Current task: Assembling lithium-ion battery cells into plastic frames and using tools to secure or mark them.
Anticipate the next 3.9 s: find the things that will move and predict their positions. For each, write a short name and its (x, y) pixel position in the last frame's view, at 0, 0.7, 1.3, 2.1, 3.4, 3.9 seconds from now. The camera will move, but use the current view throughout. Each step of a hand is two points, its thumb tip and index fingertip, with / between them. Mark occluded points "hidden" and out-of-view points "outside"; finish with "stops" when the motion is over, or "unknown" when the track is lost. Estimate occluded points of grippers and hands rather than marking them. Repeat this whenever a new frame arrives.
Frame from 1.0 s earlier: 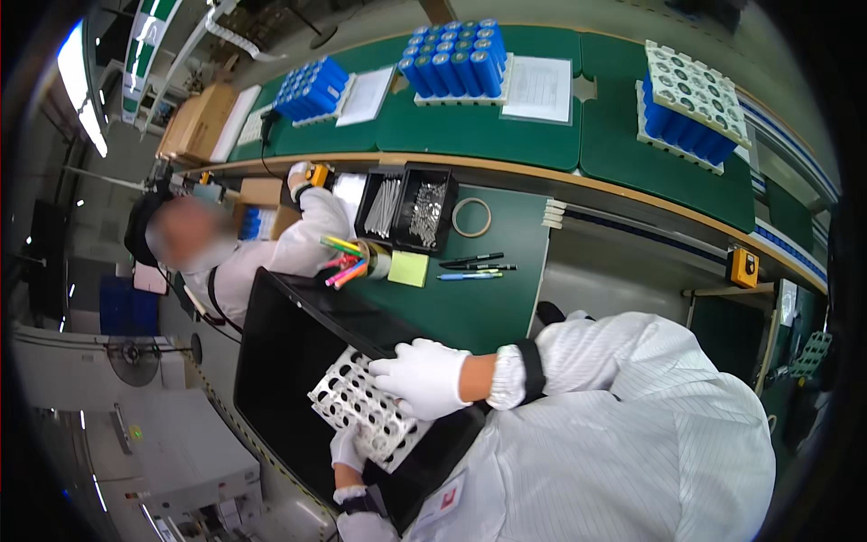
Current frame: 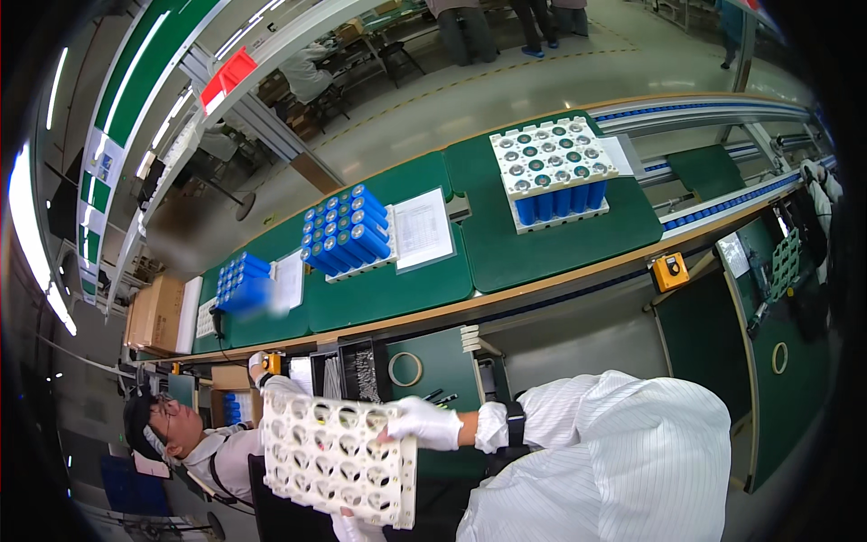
stack of white plastic cell frames: (339, 457) (363, 361) (357, 367) (344, 379) stops
left hand: (345, 508)/(341, 490) (379, 500)/(377, 491) (393, 498)/(390, 487) (367, 516)/(367, 506) (369, 513)/(371, 505) (355, 507)/(355, 498)
right hand: (379, 436)/(363, 427) (390, 324)/(386, 324) (381, 338)/(384, 331) (624, 236)/(638, 240) (680, 280)/(677, 276) (656, 276)/(654, 269)

